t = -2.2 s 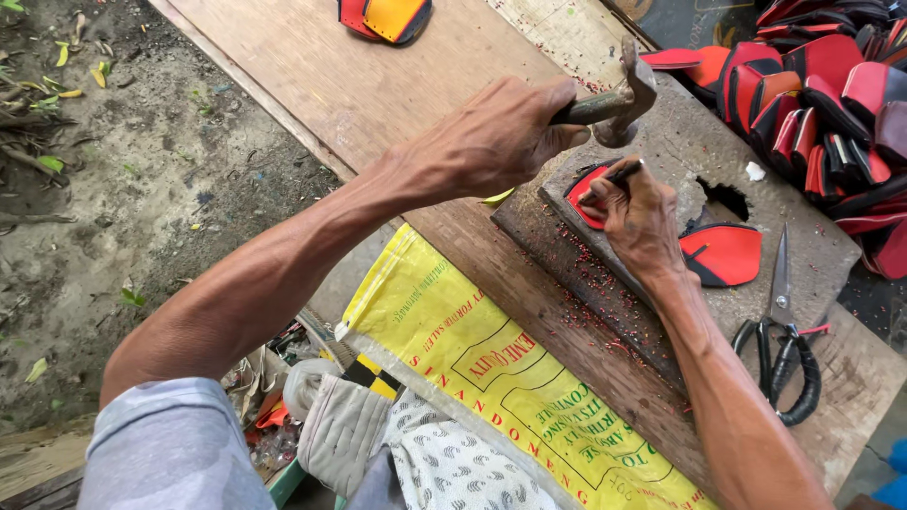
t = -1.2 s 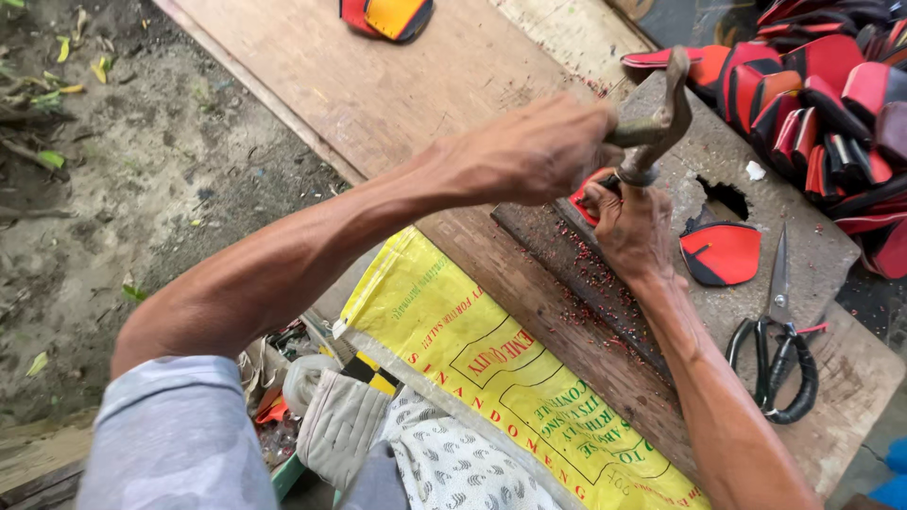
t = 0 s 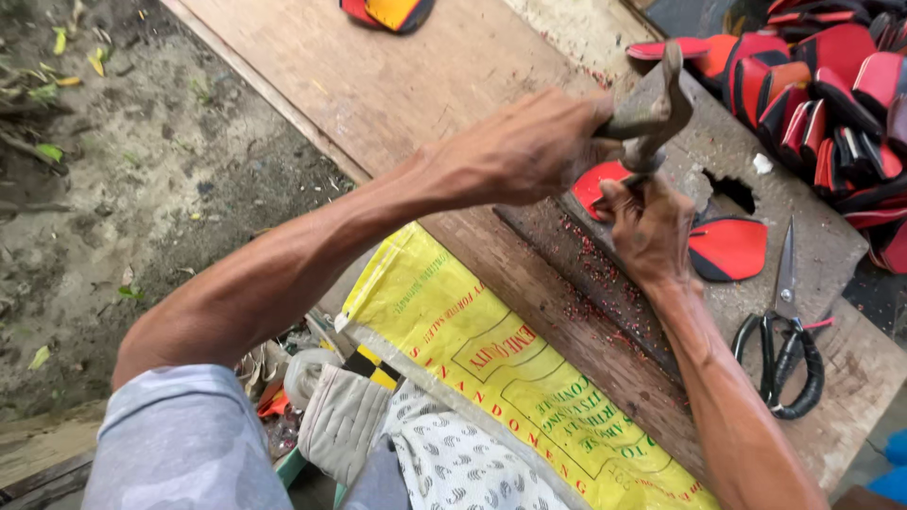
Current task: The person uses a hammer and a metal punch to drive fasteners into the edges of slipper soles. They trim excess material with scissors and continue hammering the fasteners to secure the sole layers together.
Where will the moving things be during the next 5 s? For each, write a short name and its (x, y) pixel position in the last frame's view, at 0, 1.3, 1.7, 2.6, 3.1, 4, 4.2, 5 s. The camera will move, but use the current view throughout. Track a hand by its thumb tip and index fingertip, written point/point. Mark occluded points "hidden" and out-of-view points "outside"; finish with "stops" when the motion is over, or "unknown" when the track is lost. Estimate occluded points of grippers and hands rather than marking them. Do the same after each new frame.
claw hammer: (631, 125) (601, 129) (557, 149) (678, 19) (610, 149) (625, 12) (621, 137) (549, 149)
metal hole punch: (632, 183) (619, 174) (621, 174) (601, 171) (606, 177) (610, 175) stops
red leather piece with black end: (597, 187) (588, 185) (589, 181) (580, 174) (580, 194) (586, 181) (582, 198) (590, 183)
left hand: (602, 143)/(583, 145) (579, 140)/(562, 136) (533, 160)/(525, 156) (650, 79)/(620, 65) (610, 152)/(599, 143) (678, 32)/(675, 35) (597, 140)/(596, 135) (543, 163)/(529, 163)
right hand: (608, 189)/(615, 190) (599, 171)/(605, 181) (605, 168)/(604, 176) (583, 173)/(591, 183) (592, 176)/(596, 171) (595, 178)/(597, 182) (593, 182)/(595, 180) (603, 172)/(601, 181)

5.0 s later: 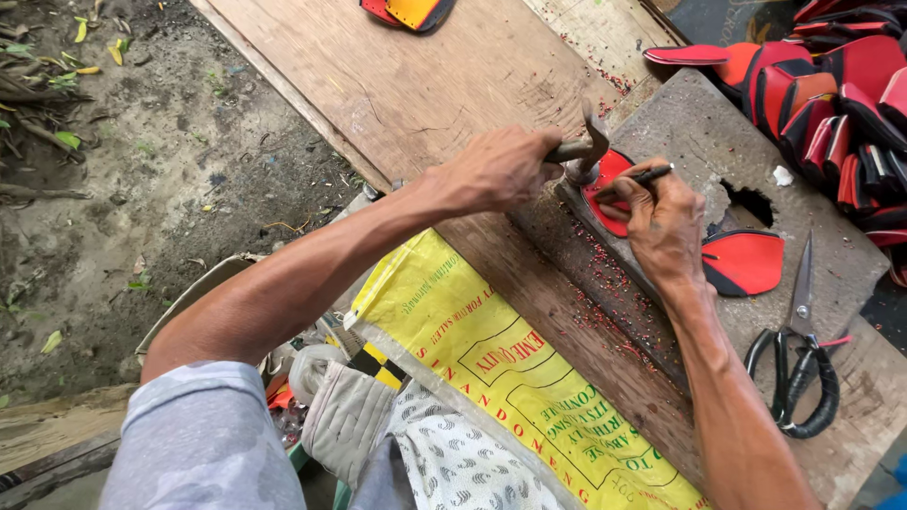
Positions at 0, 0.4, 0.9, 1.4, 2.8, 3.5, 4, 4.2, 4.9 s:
claw hammer: (570, 152) (604, 101) (617, 117) (630, 133) (578, 153) (633, 136) (720, 10) (776, 36) (676, 156)
metal hole punch: (638, 178) (640, 179) (632, 174) (650, 192) (645, 182) (640, 180) (639, 180) (647, 183) (646, 186)
red leather piece with black end: (609, 187) (609, 186) (606, 183) (616, 192) (610, 182) (606, 189) (603, 182) (608, 194) (607, 219)
left hand: (563, 166)/(548, 164) (595, 126)/(563, 126) (755, 34)/(722, 36) (605, 149)/(589, 148) (577, 167)/(547, 165) (633, 161)/(594, 144) (804, 11)/outside (756, 71)/(727, 60) (659, 154)/(663, 151)

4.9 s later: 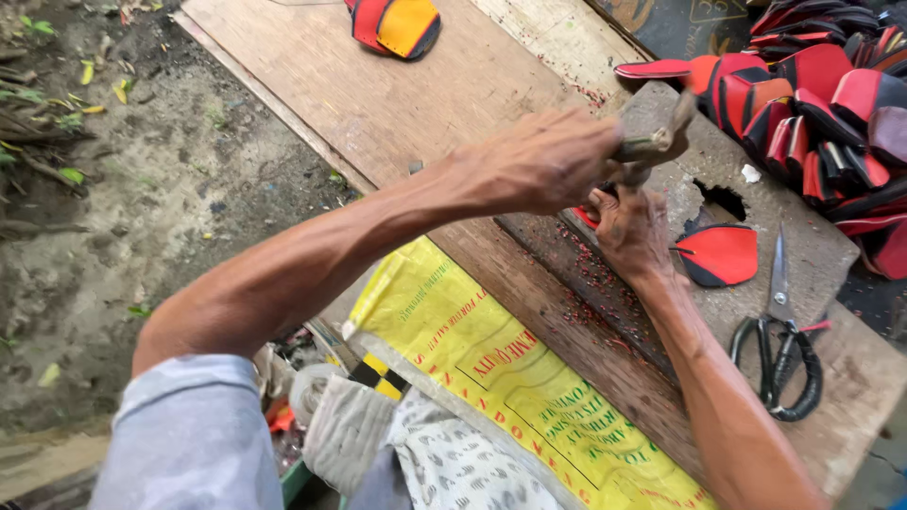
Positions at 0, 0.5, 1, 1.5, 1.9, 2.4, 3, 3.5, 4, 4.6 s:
claw hammer: (641, 146) (623, 121) (673, 90) (581, 165) (586, 155) (599, 124) (616, 156) (562, 160) (561, 154) (590, 115)
metal hole punch: (620, 179) (620, 181) (613, 186) (640, 192) (632, 195) (623, 193) (619, 180) (615, 170) (616, 183) (616, 182)
red leather piece with black end: (587, 214) (591, 190) (590, 215) (594, 189) (598, 191) (587, 186) (591, 205) (596, 162) (594, 173) (584, 178)
left hand: (624, 144)/(628, 143) (624, 146)/(580, 139) (649, 128)/(630, 116) (570, 175)/(552, 173) (575, 170)/(555, 175) (608, 150)/(566, 144) (601, 173)/(572, 181) (561, 179)/(539, 175) (559, 165)/(539, 174) (590, 138)/(552, 138)
right hand: (598, 180)/(597, 189) (602, 183)/(605, 188) (596, 191)/(598, 184) (629, 182)/(626, 187) (618, 194)/(616, 196) (608, 194)/(609, 194) (602, 197)/(604, 194) (600, 169)/(604, 178) (602, 185)/(601, 191) (603, 184)/(599, 188)

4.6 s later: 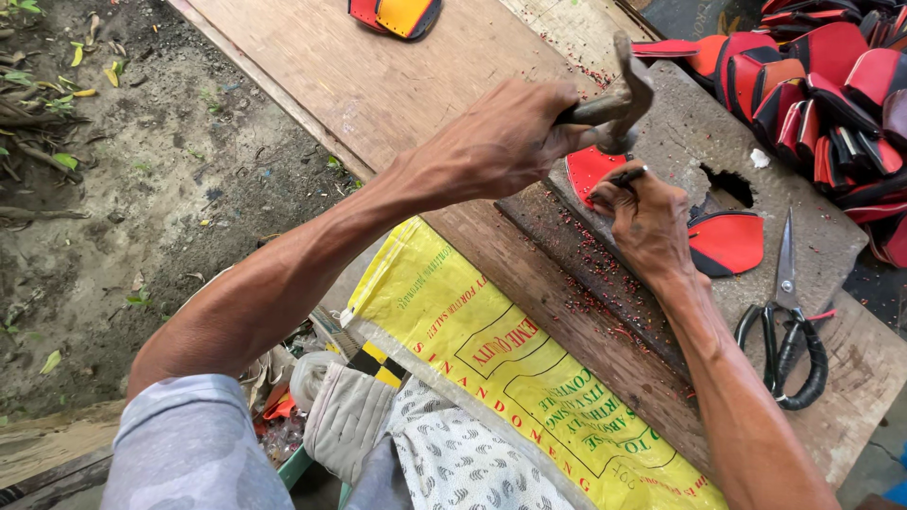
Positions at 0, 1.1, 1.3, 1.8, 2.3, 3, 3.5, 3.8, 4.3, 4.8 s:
claw hammer: (598, 109) (677, 73) (624, 130) (615, 114) (649, 131) (563, 133) (567, 124) (574, 129) (578, 127) (575, 91)
metal hole punch: (622, 178) (617, 175) (628, 183) (633, 178) (625, 187) (684, 156) (681, 184) (699, 184) (623, 180) (629, 176)
red leather piece with black end: (590, 174) (593, 194) (595, 186) (593, 178) (600, 190) (600, 173) (608, 176) (609, 177) (606, 166) (606, 168)
left hand: (598, 134)/(558, 132) (656, 119)/(648, 106) (619, 151)/(583, 152) (612, 140)/(574, 129) (646, 143)/(617, 140) (570, 156)/(550, 148) (575, 174)/(560, 141) (576, 177)/(563, 141) (571, 169)/(569, 134) (586, 129)/(561, 107)
right hand: (608, 181)/(604, 184) (598, 183)/(607, 183) (609, 179)/(617, 171) (615, 183)/(614, 185) (613, 186)/(610, 192) (654, 151)/(653, 168) (664, 178)/(661, 188) (690, 169)/(683, 174) (609, 177)/(609, 183) (609, 177)/(607, 182)

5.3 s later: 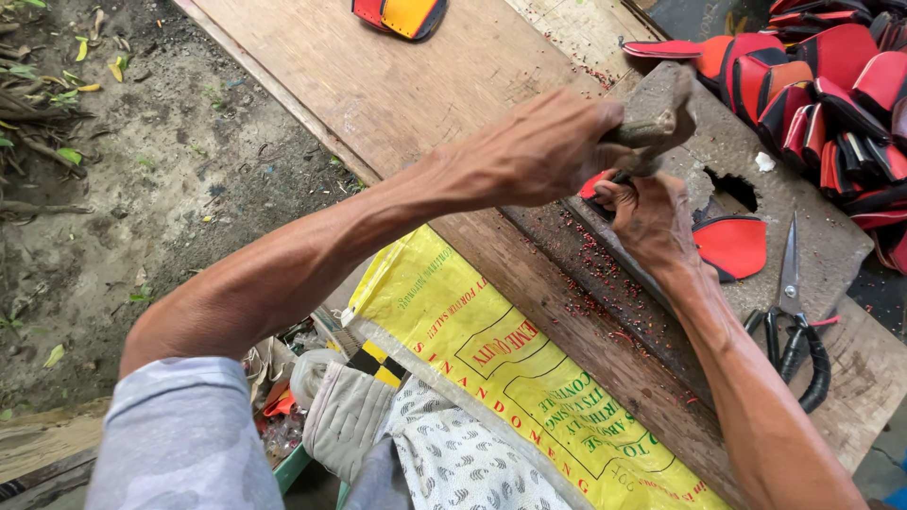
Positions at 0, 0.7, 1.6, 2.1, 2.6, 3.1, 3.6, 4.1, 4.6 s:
claw hammer: (638, 133) (631, 118) (660, 15) (625, 135) (644, 129) (675, 31) (590, 164) (584, 157) (583, 157)
metal hole punch: (621, 176) (626, 171) (626, 183) (629, 183) (632, 184) (633, 180) (637, 185) (648, 183) (645, 185)
red leather piece with black end: (597, 186) (602, 178) (623, 179) (604, 187) (609, 187) (613, 180) (627, 176) stops
left hand: (648, 127)/(625, 112) (632, 147)/(605, 137) (711, 58)/(702, 43) (602, 154)/(586, 151) (646, 156)/(606, 142) (715, 52)/(708, 31) (572, 166)/(564, 168) (569, 173)/(552, 179) (573, 175)/(551, 178)
right hand: (603, 177)/(605, 184) (605, 176)/(610, 179) (611, 185)/(611, 183) (626, 183)/(621, 169) (624, 190)/(622, 192) (621, 187)/(619, 191) (621, 187)/(628, 190) (635, 185)/(636, 195) (638, 191)/(632, 199)

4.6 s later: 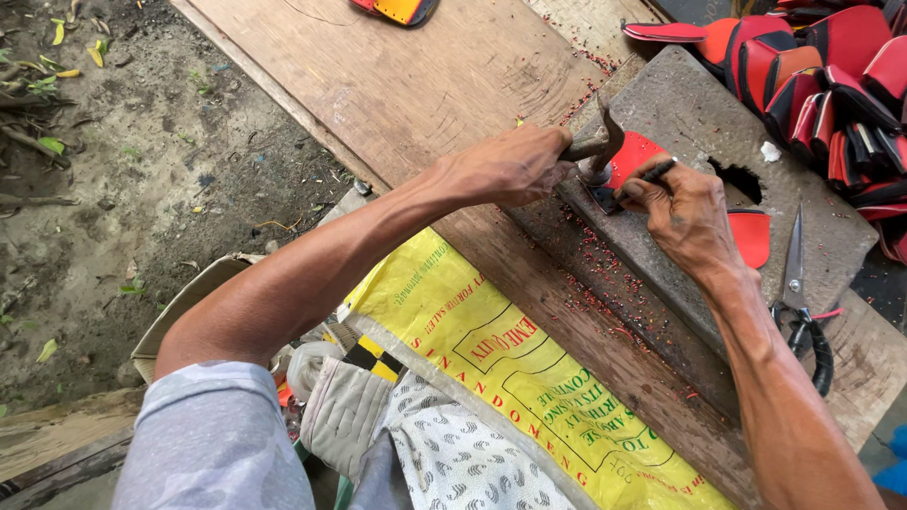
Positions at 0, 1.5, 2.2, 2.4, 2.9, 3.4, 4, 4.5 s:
claw hammer: (584, 149) (626, 133) (555, 192) (569, 185) stops
metal hole punch: (646, 176) (634, 185) (670, 181) (680, 180) (706, 178) (716, 189) (854, 152) (847, 158)
red leather piece with black end: (629, 163) (616, 175) (730, 151) (730, 140) (670, 91) outside stops
orange-red leather piece with black edges: (747, 237) (747, 237) (747, 237) (747, 237) (747, 237) (747, 237) (771, 233) (764, 228)
left hand: (571, 166)/(549, 168) (605, 163)/(585, 161) (613, 211)/(615, 163) (672, 198)/(665, 157) (617, 108)/(611, 97) outside (743, 265)/(733, 207) (732, 243)/(727, 204)
right hand: (638, 182)/(632, 190) (627, 196)/(629, 190) (760, 186)/(768, 173) (753, 180)/(762, 169) (737, 148)/(720, 153) (726, 186)/(710, 191) (839, 141)/(847, 142) (837, 146)/(848, 149)

